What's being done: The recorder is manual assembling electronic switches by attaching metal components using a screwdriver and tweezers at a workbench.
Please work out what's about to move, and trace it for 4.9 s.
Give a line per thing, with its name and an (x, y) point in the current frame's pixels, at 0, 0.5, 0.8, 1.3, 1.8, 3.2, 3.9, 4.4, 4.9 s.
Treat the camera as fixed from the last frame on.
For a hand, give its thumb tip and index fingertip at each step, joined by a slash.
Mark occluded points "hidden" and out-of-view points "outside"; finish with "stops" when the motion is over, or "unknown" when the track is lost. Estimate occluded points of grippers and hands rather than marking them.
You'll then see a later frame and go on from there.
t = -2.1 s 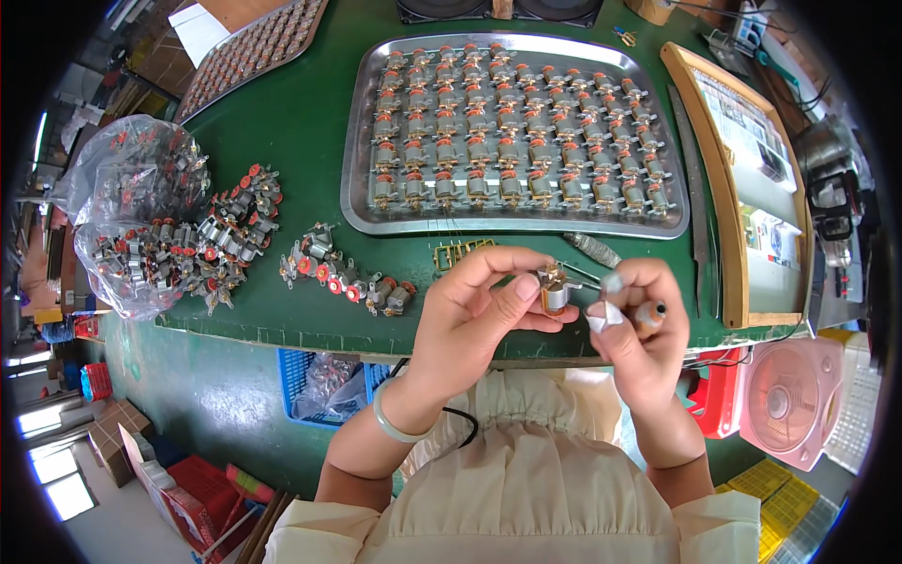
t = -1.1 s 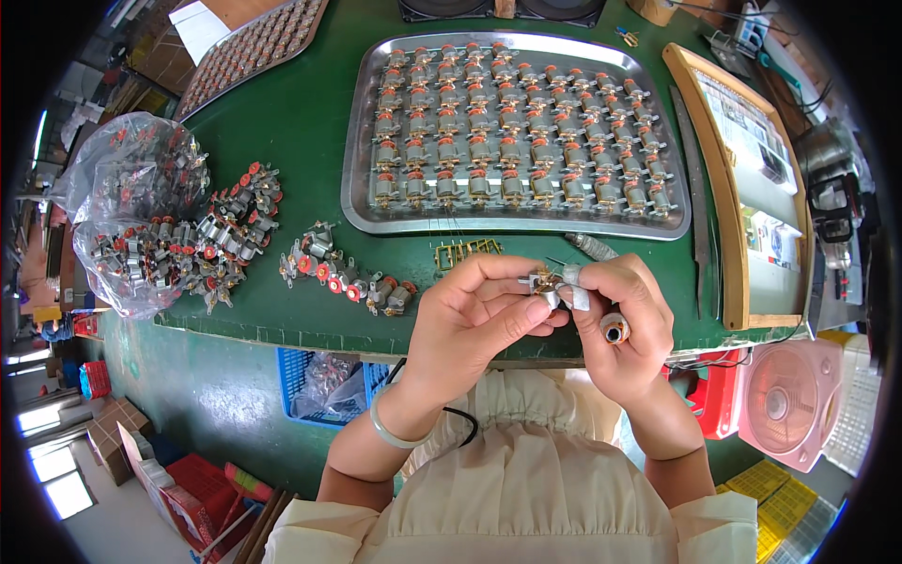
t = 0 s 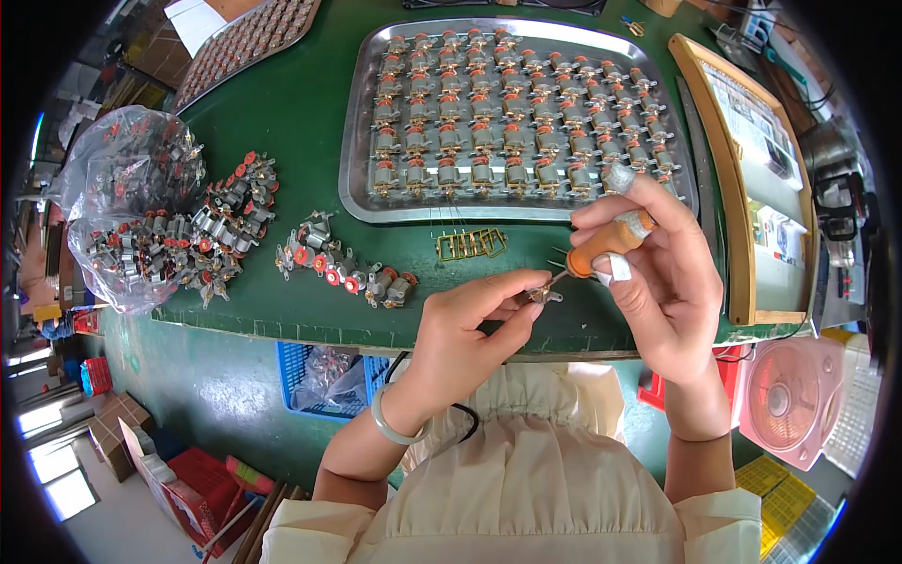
metal switch with red cap: (540, 295) (539, 296) (540, 296) (541, 294) (542, 278) (552, 274) (517, 286) (493, 277) (506, 266)
orange-handled screwdriver: (603, 245) (602, 243) (596, 251) (607, 257) (633, 283) (621, 323) (584, 350) (580, 304) (582, 311)
left hand: (532, 313)/(540, 275) (534, 311)/(540, 274) (533, 313)/(539, 278) (535, 310)/(541, 274) (512, 265)/(536, 240) (532, 277)/(529, 264) (493, 302)/(478, 284) (474, 293)/(458, 279) (482, 281)/(471, 268)
right hand: (609, 264)/(621, 175) (596, 252)/(613, 178) (612, 274)/(609, 195) (565, 243)/(632, 248) (585, 285)/(576, 267) (560, 317)/(558, 284) (541, 322)/(531, 283) (520, 300)/(495, 289) (523, 296)/(532, 276)

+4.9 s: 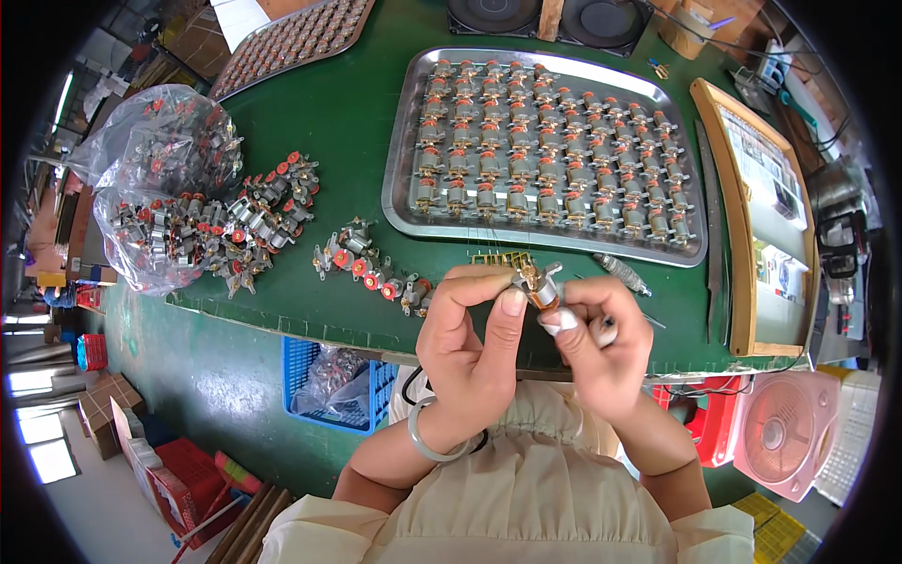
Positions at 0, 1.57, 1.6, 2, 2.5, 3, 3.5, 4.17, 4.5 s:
metal switch with red cap: (540, 286) (565, 286) (568, 287) (547, 268) (557, 268) (601, 87) (570, 76) (557, 80) (557, 80)
metal switch with red cap: (432, 300) (432, 300) (432, 300) (432, 300) (432, 300) (432, 300) (432, 300) (432, 300) (451, 297)
orange-handled screwdriver: (603, 331) (646, 308) (649, 309) (641, 339) (635, 319) hidden hidden hidden hidden
metal tweezers: (654, 321) (603, 337) (605, 338) (586, 318) (603, 316) (603, 316) (603, 316) hidden hidden
left hand: (518, 298)/(509, 286) (549, 313)/(539, 287) (553, 316)/(543, 290) (543, 296)/(543, 239) (552, 302)/(532, 213) (488, 282)/(445, 213) (382, 315)/(366, 276) (400, 312)/(399, 283) (403, 302)/(400, 277)
right hand: (551, 315)/(561, 298) (614, 342)/(594, 329) (616, 348)/(594, 334) (604, 343)/(597, 320) (595, 312)/(604, 274) (632, 103)/(618, 84) (597, 84)/(587, 74) (453, 310)/(474, 275) (445, 319)/(460, 285)

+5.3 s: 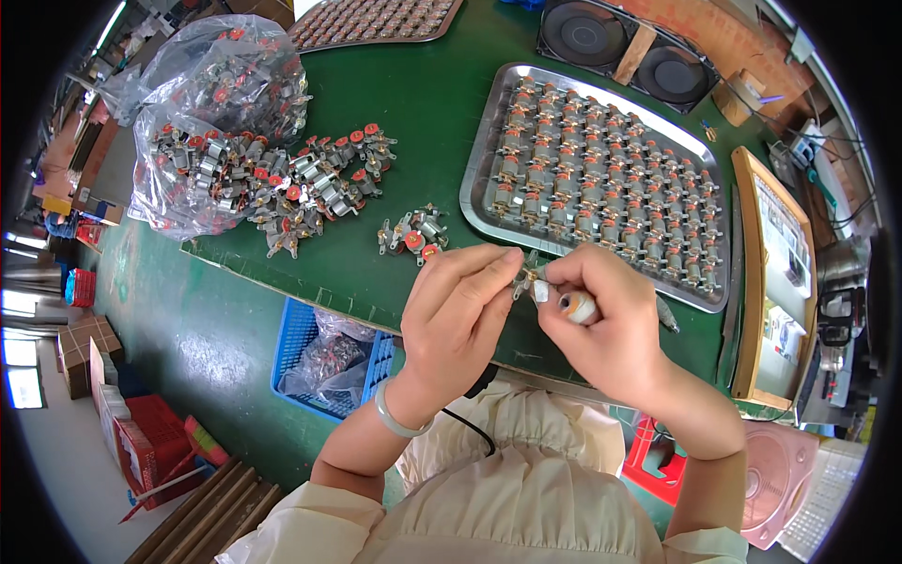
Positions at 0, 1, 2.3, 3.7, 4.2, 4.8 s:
metal switch with red cap: (528, 278) (502, 267) (585, 288) (571, 267) (559, 248) (574, 256)
orange-handled screwdriver: (576, 306) (591, 316) (645, 283) (643, 339) (607, 324) (611, 323)
small brass bracket: hidden (574, 283) (584, 275) (575, 284) (565, 264) (579, 274)
left hand: (503, 285)/(515, 254) (487, 273)/(486, 252) (572, 283)/(568, 271) (561, 273)/(563, 238) (546, 257)/(542, 220) (555, 275)/(544, 225)
right hand: (550, 297)/(558, 277) (598, 302)/(585, 266) (613, 291)/(609, 236) (637, 348)/(647, 308) (633, 315)/(598, 308) (648, 317)/(602, 323)

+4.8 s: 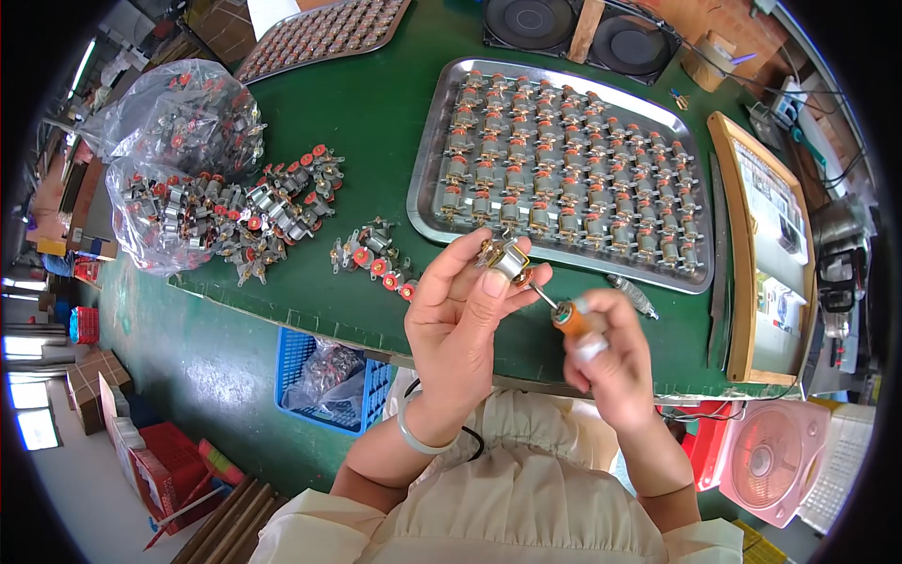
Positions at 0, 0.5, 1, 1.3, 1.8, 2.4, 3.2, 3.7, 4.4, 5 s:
metal switch with red cap: (507, 258) (508, 263) (512, 265) (509, 273) (557, 318) (555, 323) (555, 323) (560, 307) (570, 316) (563, 308)
orange-handled screwdriver: (571, 320) (566, 326) (577, 334) (653, 319) (635, 282) (615, 269) (616, 272) (659, 288) (651, 312) (663, 340)
small brass bracket: (521, 275) (521, 279) (525, 281) (519, 289) hidden hidden hidden hidden (557, 318) (553, 311)
left hand: (492, 279)/(480, 228) (495, 282)/(483, 230) (500, 281)/(490, 233) (497, 287)/(492, 242) (548, 337)/(555, 302) (547, 338)/(556, 308) (547, 337)/(555, 306) (547, 323)/(558, 289) (548, 301)/(568, 282) (552, 318)/(560, 270)
right hand: (609, 311)/(564, 320) (584, 316)/(564, 337) (592, 310)/(569, 326) (654, 326)/(662, 287) (630, 296)/(659, 220) (618, 284)/(623, 217) (604, 271)/(623, 255) (638, 294)/(647, 277) (611, 309)/(606, 292) (689, 309)/(648, 305)

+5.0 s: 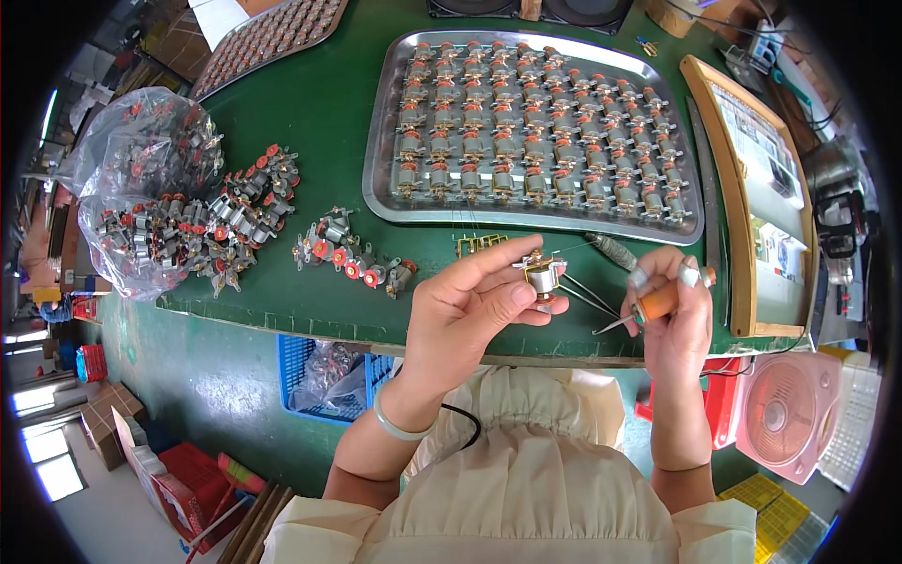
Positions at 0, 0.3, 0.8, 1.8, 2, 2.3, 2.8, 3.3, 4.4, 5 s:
metal switch with red cap: (541, 275) (511, 243) (496, 232) (543, 278) (547, 273) stops
orange-handled screwdriver: (658, 302) (601, 327) (565, 301) (605, 293) (612, 315) (609, 292) (605, 300) (616, 310) (633, 342) (614, 315)
metal tweezers: (589, 298) (589, 298) hidden hidden hidden hidden hidden hidden (567, 299) (573, 285)
small brass bracket: (530, 279) (524, 246) (509, 247) hidden hidden hidden hidden hidden hidden hidden
left hand: (529, 287)/(534, 235) (493, 256)/(498, 210) (486, 247)/(483, 204) (516, 278)/(525, 260) (525, 276)/(521, 259) (522, 276)/(515, 263) (519, 276)/(512, 262) (512, 276)/(510, 253) (539, 301)/(522, 267) (541, 300)/(530, 253)
right hand: (684, 265)/(639, 264) (589, 339)/(600, 296) (582, 308)/(558, 292) (566, 305)/(547, 278) (561, 305)/(559, 273) (563, 308)/(552, 273) (553, 303)/(559, 270) (564, 305)/(568, 269) (594, 319)/(589, 300) (596, 299)/(597, 276)

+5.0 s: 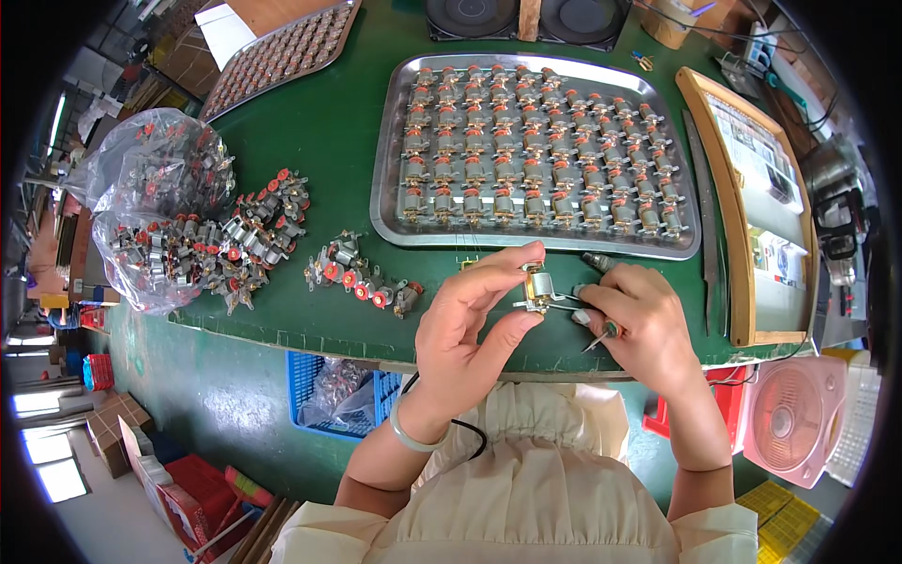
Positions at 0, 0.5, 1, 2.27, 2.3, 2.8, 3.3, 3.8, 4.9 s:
metal switch with red cap: (538, 288) (573, 108) (575, 85) hidden hidden hidden hidden hidden hidden
metal switch with red cap: (406, 296) (406, 296) (406, 296) (397, 303) (393, 303) (416, 286) (395, 268) (422, 284) (490, 267)
orange-handled screwdriver: (609, 330) hidden hidden (445, 267) (444, 268) (478, 323) (565, 269) (604, 279) (609, 345)
grey tape-wrapped tool: (598, 262) (598, 262) (598, 262) (598, 262) (598, 262) (598, 262) (591, 262) (585, 262) (557, 302)
left hand: (536, 318)/(524, 275) (528, 306)/(486, 235) (519, 307)/(519, 280) (414, 312)/(393, 272) (415, 313)/(391, 274) (427, 296)/(413, 262) (410, 284)/(390, 246) (407, 283)/(420, 265) (468, 272)/(480, 249)
right hand: (592, 315)/(591, 293) (618, 141)/(602, 121) (607, 93)/(590, 79) (401, 305)/(412, 284) (401, 309)/(410, 287) (477, 280)/(445, 267) (533, 276)/(518, 234) (582, 279)/(574, 247) (563, 325)/(577, 301)

